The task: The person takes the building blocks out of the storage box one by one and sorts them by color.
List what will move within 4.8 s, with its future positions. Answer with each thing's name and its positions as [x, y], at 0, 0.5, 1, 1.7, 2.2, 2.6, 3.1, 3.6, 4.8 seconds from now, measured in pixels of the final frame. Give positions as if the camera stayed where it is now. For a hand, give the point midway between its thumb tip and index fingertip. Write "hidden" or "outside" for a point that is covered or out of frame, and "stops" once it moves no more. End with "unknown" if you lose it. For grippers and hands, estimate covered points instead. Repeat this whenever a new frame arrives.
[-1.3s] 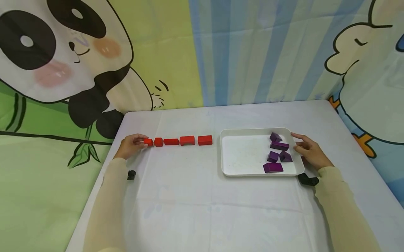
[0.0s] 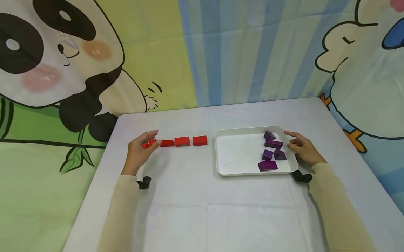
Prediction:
magenta-purple tapered block: [268, 166] [268, 166] [268, 166] [268, 166] [268, 166] [268, 165] [267, 164] [266, 158] [204, 148]
left hand: [156, 137] [190, 142] [220, 149] [256, 157] [264, 161] [266, 166] [265, 164] [261, 160] [198, 149]

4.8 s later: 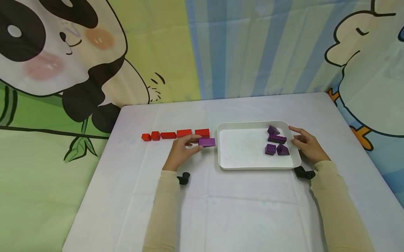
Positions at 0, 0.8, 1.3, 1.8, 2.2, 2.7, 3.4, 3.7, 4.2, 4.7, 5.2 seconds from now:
purple cube block: [270, 150] [270, 150] [270, 150] [270, 150] [270, 150] [272, 150] [272, 147] [275, 138] [257, 136] [222, 140] [194, 142]
left hand: [201, 142] [197, 146] [206, 139] [247, 132] [269, 136] [272, 147] [272, 149] [274, 140] [255, 138] [219, 142] [191, 144]

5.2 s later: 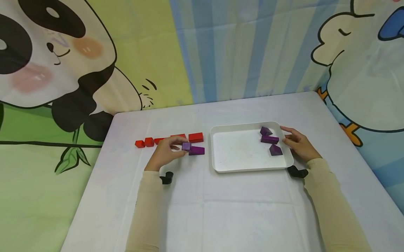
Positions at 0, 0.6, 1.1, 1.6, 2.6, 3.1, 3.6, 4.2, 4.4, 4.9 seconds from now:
left hand: [185, 148] [178, 152] [176, 150] [194, 143] [248, 143] [264, 144] [273, 146] stops

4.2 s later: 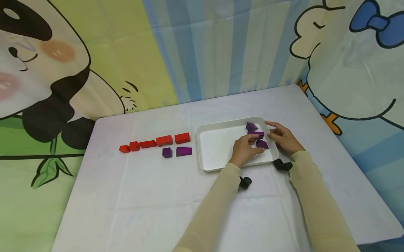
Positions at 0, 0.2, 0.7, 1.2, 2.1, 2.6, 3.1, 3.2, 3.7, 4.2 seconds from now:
purple wedge block: [262, 144] [262, 144] [260, 144] [250, 140] [199, 143] [174, 145] [155, 148] [153, 149] [152, 154] [152, 155]
left hand: [261, 143] [261, 144] [260, 142] [249, 141] [195, 143] [169, 144] [150, 147] [149, 148] [147, 152] [147, 152]

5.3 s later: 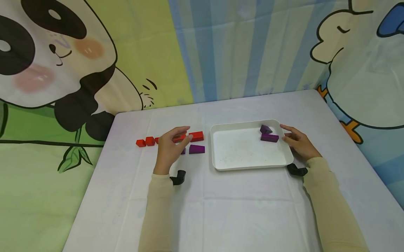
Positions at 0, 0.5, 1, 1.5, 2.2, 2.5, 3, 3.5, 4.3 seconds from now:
long purple bar block: [270, 138] [270, 138] [270, 138] [270, 138] [270, 138] [270, 138] [270, 138] [267, 131] [253, 133]
left hand: [188, 132] [213, 123] [240, 123] [258, 124] [263, 135] [264, 138] [264, 137] [262, 131] [247, 132]

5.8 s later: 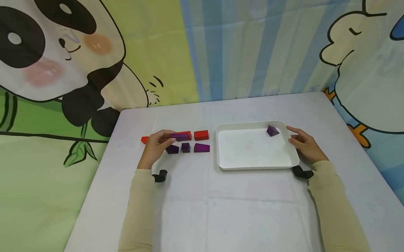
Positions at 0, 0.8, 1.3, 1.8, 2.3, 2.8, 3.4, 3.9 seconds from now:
long purple bar block: [180, 137] [154, 143] [156, 148] stops
left hand: [173, 136] [148, 144] [149, 148] [147, 148] [152, 137] [186, 124] [221, 116] [244, 114]

